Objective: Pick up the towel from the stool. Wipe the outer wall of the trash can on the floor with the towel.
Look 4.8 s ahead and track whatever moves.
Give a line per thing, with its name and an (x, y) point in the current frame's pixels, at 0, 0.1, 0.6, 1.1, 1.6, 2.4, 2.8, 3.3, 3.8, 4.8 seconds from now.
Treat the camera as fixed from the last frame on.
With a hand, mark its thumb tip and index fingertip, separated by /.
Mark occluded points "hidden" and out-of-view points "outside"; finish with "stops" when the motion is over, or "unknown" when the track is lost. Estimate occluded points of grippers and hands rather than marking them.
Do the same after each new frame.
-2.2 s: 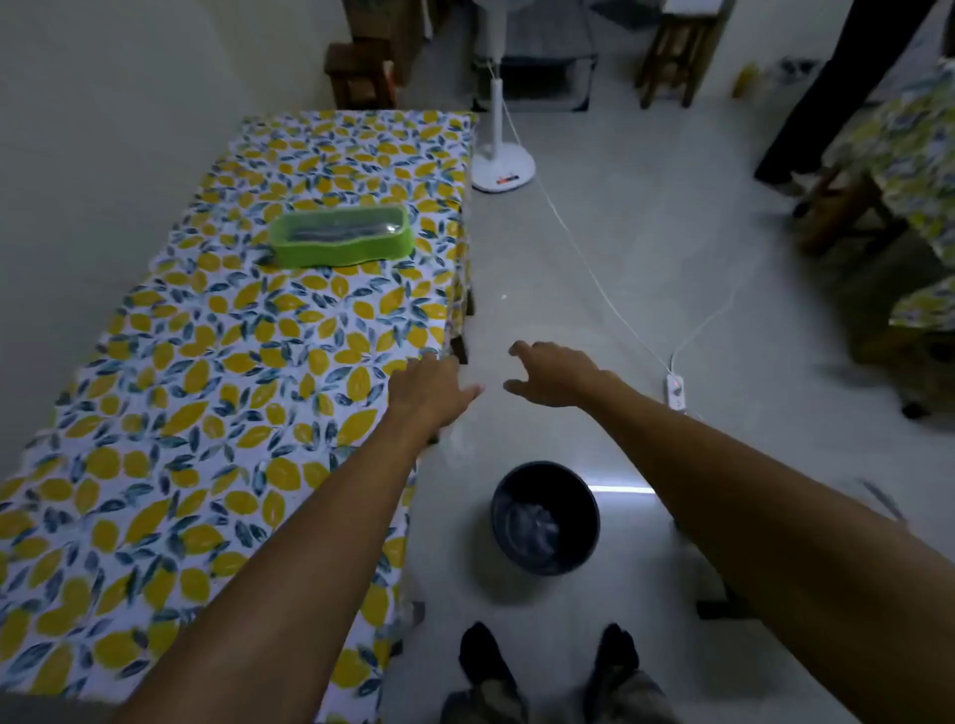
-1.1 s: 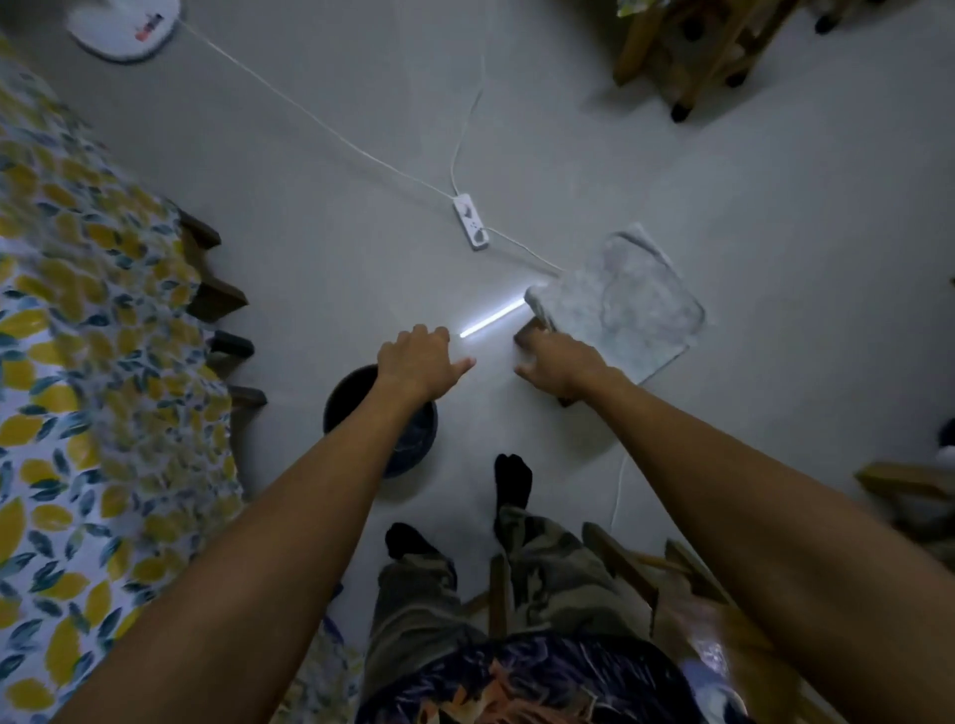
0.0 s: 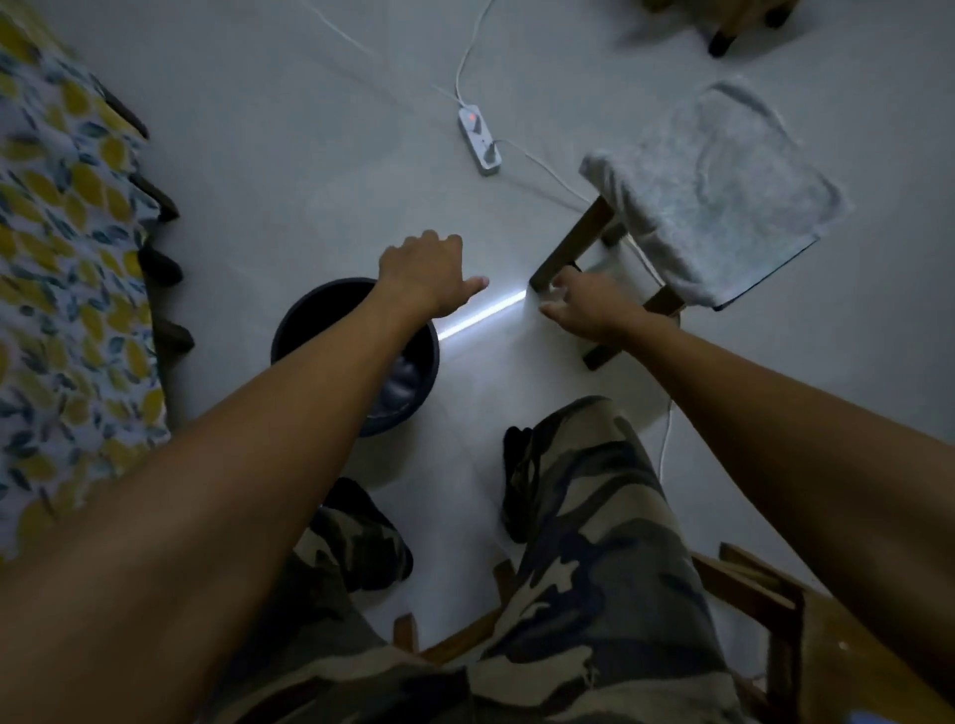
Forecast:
light grey towel: (716, 191) (716, 191) (716, 191) (716, 191) (707, 183) (531, 328) (489, 333) (475, 332) (462, 321) (412, 333)
black plastic trash can: (355, 355) (355, 355) (355, 355) (355, 355) (355, 355) (355, 355) (355, 355) (349, 352) (415, 349) (402, 342)
left hand: (485, 279)/(448, 250) (484, 288)/(443, 258) (612, 287)/(565, 232) (678, 254)/(660, 213) (600, 271)/(575, 231) (445, 355)/(409, 313) (452, 371)/(427, 345) (432, 354)/(440, 324) (365, 337)/(374, 311) (382, 377)/(347, 297)
right hand: (542, 305)/(558, 287) (547, 310)/(563, 294) (679, 302)/(698, 272) (712, 212)/(751, 180) (709, 207)/(711, 208) (582, 256)/(579, 269) (514, 298)/(511, 306) (501, 303)/(497, 306) (486, 294)/(482, 295) (379, 357)/(380, 333)

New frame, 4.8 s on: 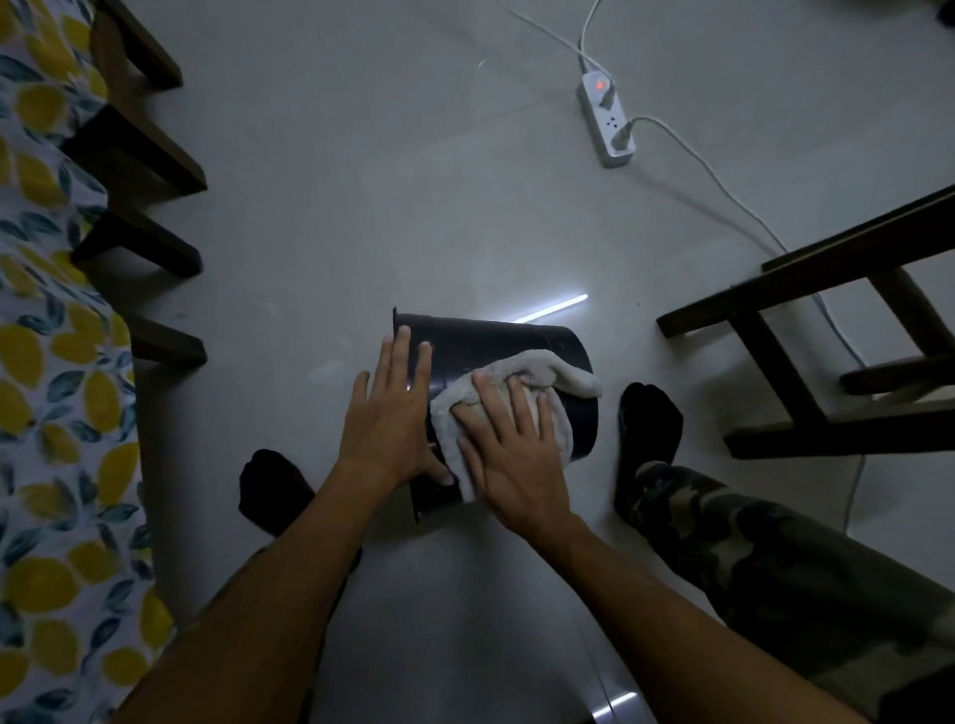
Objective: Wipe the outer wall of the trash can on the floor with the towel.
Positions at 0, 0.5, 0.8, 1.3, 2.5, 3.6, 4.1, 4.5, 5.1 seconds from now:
light grey towel: (507, 400) (544, 362) (501, 395) (521, 406) (551, 346) (504, 432) (487, 386) (489, 400) (483, 395)
black plastic trash can: (489, 411) (478, 402) (487, 403) (484, 396) (486, 392) (482, 430) (471, 440) (481, 444) (483, 440)
left hand: (461, 476)/(421, 341) (457, 459)/(421, 319) (462, 468)/(420, 328) (458, 460)/(421, 319) (475, 452)/(430, 316) (474, 493)/(388, 386) (471, 512)/(391, 387) (485, 526)/(396, 410) (488, 518)/(395, 402)
right hand: (459, 442)/(463, 401) (523, 371)/(543, 331) (445, 413)/(452, 359) (458, 452)/(467, 398) (581, 303)/(575, 310) (451, 510)/(451, 455) (483, 331)/(486, 340) (445, 418)/(445, 388) (446, 400)/(448, 380)

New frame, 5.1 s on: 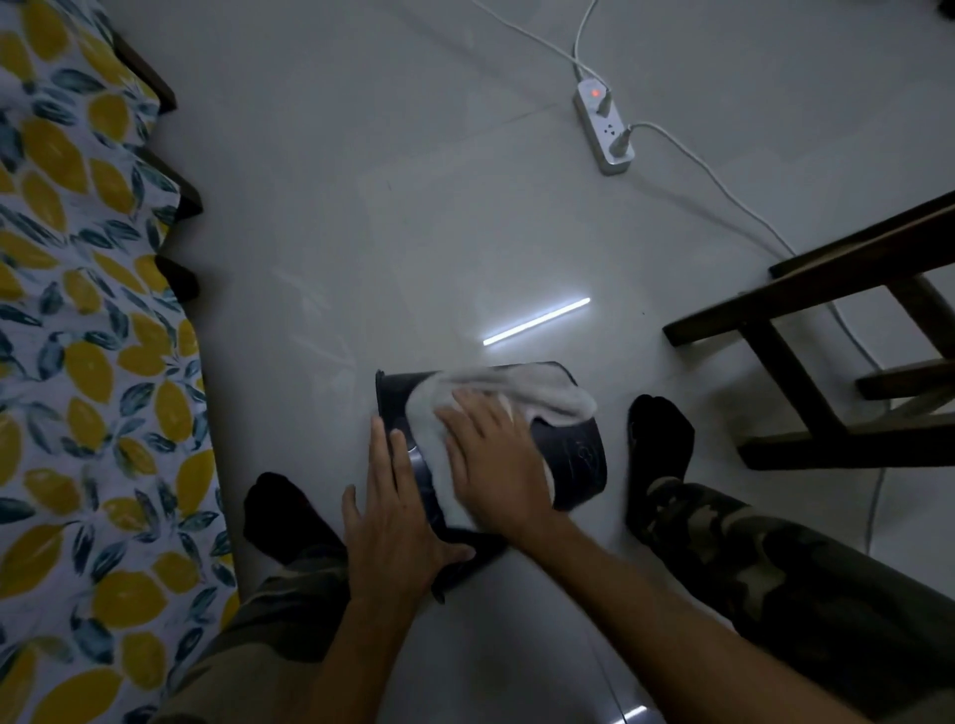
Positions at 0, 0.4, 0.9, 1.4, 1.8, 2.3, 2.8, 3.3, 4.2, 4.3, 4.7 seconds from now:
light grey towel: (485, 418) (512, 404) (535, 384) (437, 394) (562, 408) (572, 388) (601, 452) (583, 480) (508, 459) (505, 451) (546, 440)
black plastic trash can: (486, 463) (479, 456) (484, 452) (484, 455) (483, 455) (485, 386) (492, 448) (501, 490) (501, 530) (498, 529) (494, 519)
left hand: (493, 548)/(394, 429) (488, 536)/(388, 413) (477, 533)/(393, 401) (480, 537)/(392, 407) (480, 538)/(395, 410) (439, 488)/(410, 390) (469, 606)/(437, 542) (494, 506)/(428, 410) (518, 584)/(424, 462) (515, 585)/(420, 463) (506, 565)/(417, 442)
right hand: (447, 424)/(449, 402) (493, 440)/(497, 416) (545, 340)/(545, 344) (425, 358)/(420, 355) (585, 360)/(580, 369) (614, 355)/(604, 357) (651, 415)/(638, 414) (619, 450)/(614, 435) (472, 499)/(473, 462) (464, 457)/(468, 441) (530, 457)/(529, 440)

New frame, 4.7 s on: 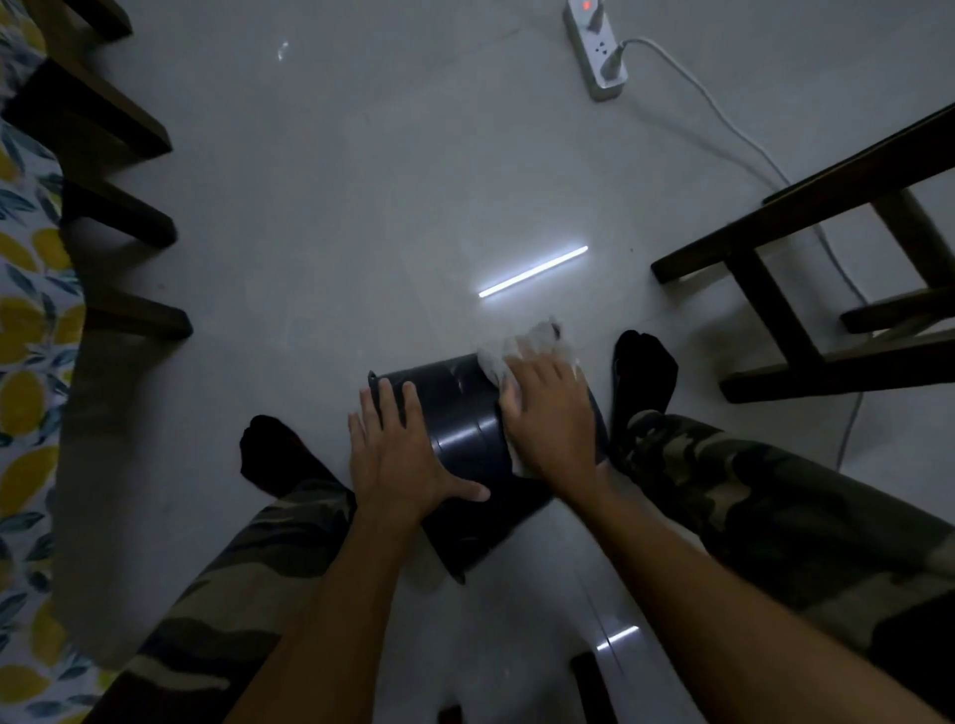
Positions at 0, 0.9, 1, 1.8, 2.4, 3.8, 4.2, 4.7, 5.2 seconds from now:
light grey towel: (528, 373) (496, 403) (493, 397) (573, 422) (545, 389) (551, 371) (564, 355) (508, 367) (533, 427)
black plastic trash can: (477, 448) (487, 456) (488, 457) (493, 450) (457, 390) (456, 385) (449, 398) (459, 437) (465, 456)
left hand: (489, 489)/(401, 378) (492, 494)/(406, 393) (493, 493)/(403, 391) (506, 500)/(417, 380) (452, 427)/(376, 352) (464, 456)/(385, 337) (444, 415)/(364, 364) (467, 450)/(393, 353) (470, 484)/(400, 365)
right hand: (512, 390)/(512, 374) (484, 467)/(477, 438) (473, 454)/(464, 426) (603, 367)/(595, 362) (582, 348)/(575, 336) (563, 313)/(562, 314) (568, 371)/(573, 352) (486, 368)/(485, 350) (536, 435)/(538, 409)

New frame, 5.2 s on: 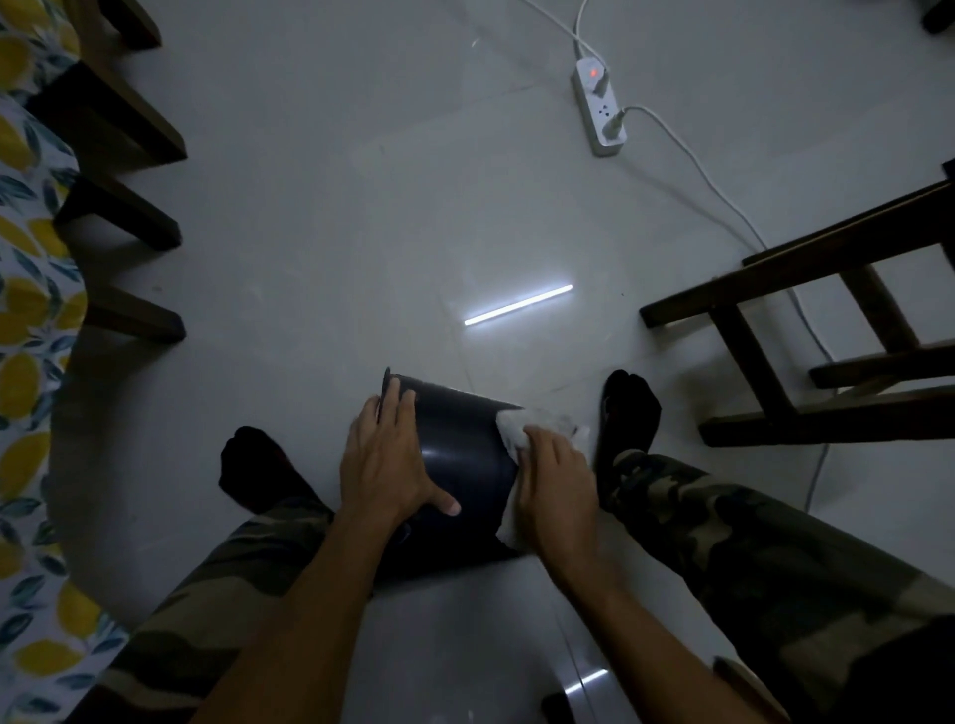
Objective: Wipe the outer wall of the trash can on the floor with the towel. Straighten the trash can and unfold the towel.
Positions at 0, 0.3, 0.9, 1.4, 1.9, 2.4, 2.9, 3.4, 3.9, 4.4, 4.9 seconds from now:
light grey towel: (525, 455) (535, 504) (540, 527) (543, 527) (564, 515) hidden hidden hidden hidden hidden hidden
black plastic trash can: (455, 481) (464, 477) (397, 343) (427, 363) stops
left hand: (462, 508)/(401, 385) (463, 504)/(419, 382) (476, 443)/(492, 422) (501, 520)/(520, 475) (574, 655)/(570, 564) unknown
right hand: (528, 464)/(531, 438) (528, 518)/(532, 497) (580, 479)/(572, 468) (578, 477)/(573, 460) (565, 534)/(574, 492) unknown

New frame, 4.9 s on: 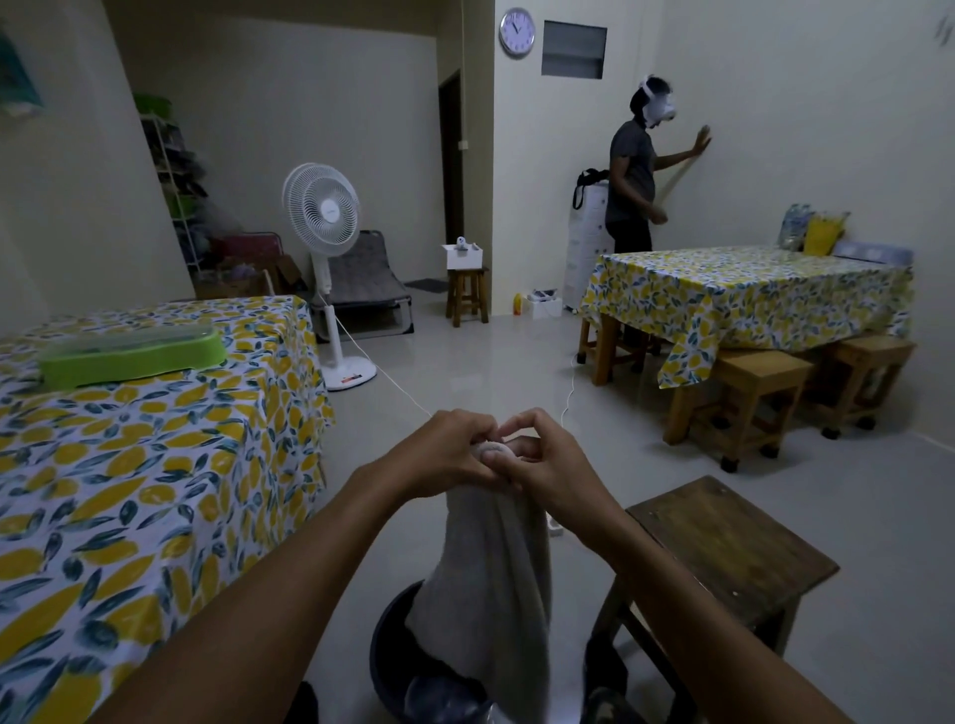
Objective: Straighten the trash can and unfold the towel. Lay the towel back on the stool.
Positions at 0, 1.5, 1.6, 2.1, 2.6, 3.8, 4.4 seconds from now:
light grey towel: (489, 582) (594, 506) (609, 502) (707, 533) (732, 521) (723, 546) (724, 540)
left hand: (509, 480)/(499, 458) (503, 426)/(509, 420) (536, 422)/(537, 418) (618, 447)/(616, 445) (690, 436)/(689, 431) (738, 535)/(730, 509) (733, 551)/(717, 530)
right hand: (485, 450)/(499, 431) (699, 463)/(709, 460) (722, 475)/(736, 473) (781, 534)/(798, 537) (814, 523)/(828, 531) (746, 545)/(768, 535) (740, 549)/(758, 540)

